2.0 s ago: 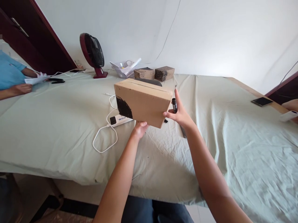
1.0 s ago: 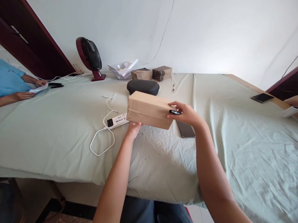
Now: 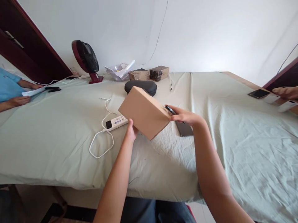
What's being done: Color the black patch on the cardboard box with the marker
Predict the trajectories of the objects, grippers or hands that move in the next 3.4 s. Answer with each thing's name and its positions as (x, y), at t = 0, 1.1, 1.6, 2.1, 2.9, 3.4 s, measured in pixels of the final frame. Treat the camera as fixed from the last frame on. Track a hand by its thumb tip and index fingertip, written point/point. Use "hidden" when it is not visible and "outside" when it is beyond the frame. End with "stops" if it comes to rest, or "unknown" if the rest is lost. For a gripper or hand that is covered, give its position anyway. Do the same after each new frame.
cardboard box with black patch: (145, 113) (144, 109) (150, 115) (153, 114) (142, 106) (138, 106)
black marker: (171, 110) (155, 109) (172, 110) (167, 115) (158, 124) (168, 118)
left hand: (131, 116)/(137, 112) (150, 124)/(131, 109) (129, 118)/(140, 114) (143, 120)/(137, 107) (149, 120)/(138, 111) (149, 121)/(132, 109)
right hand: (168, 119)/(163, 111) (143, 120)/(156, 100) (158, 107)/(165, 112) unknown

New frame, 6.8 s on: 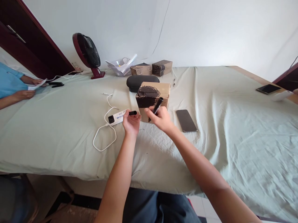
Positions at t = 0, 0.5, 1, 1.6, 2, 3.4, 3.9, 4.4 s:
black marker: (156, 108) (156, 108) (146, 120) (144, 120) (148, 121) (154, 111) (145, 111) (145, 117)
black marker cap: (133, 113) (133, 114) (133, 113) (131, 110) (135, 111) (137, 118) (134, 117) (135, 118)
left hand: (128, 111)/(130, 114) (129, 111)/(130, 116) (128, 109)/(132, 112) (133, 110)/(133, 107) (138, 110)/(137, 109) (134, 108)/(134, 118) stops
right hand: (143, 109)/(152, 119) (143, 106)/(149, 115) (138, 118)/(145, 124) (138, 120)/(146, 125) (141, 119)/(148, 125) (149, 103)/(155, 111) (144, 108)/(144, 110) (146, 117)/(146, 119)

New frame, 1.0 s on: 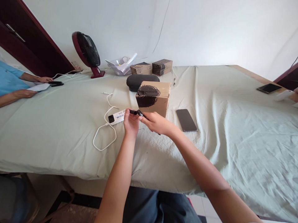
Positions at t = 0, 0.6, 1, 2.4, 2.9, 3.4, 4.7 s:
black marker: (146, 119) (144, 119) (148, 121) (154, 110) (146, 110) (145, 117) (173, 136)
black marker cap: (133, 112) (132, 109) (136, 110) (137, 117) (135, 116) (135, 117) (161, 129)
left hand: (128, 108)/(132, 112) (133, 109)/(133, 107) (138, 110)/(137, 108) (134, 107)/(134, 117) (132, 107)/(133, 117) (133, 108)/(134, 116) (135, 111)/(138, 116)
right hand: (138, 117)/(145, 123) (138, 119)/(146, 124) (141, 119)/(148, 125) (149, 102)/(155, 110) (145, 108)/(145, 109) (146, 116)/(146, 118) (167, 135)/(173, 135)

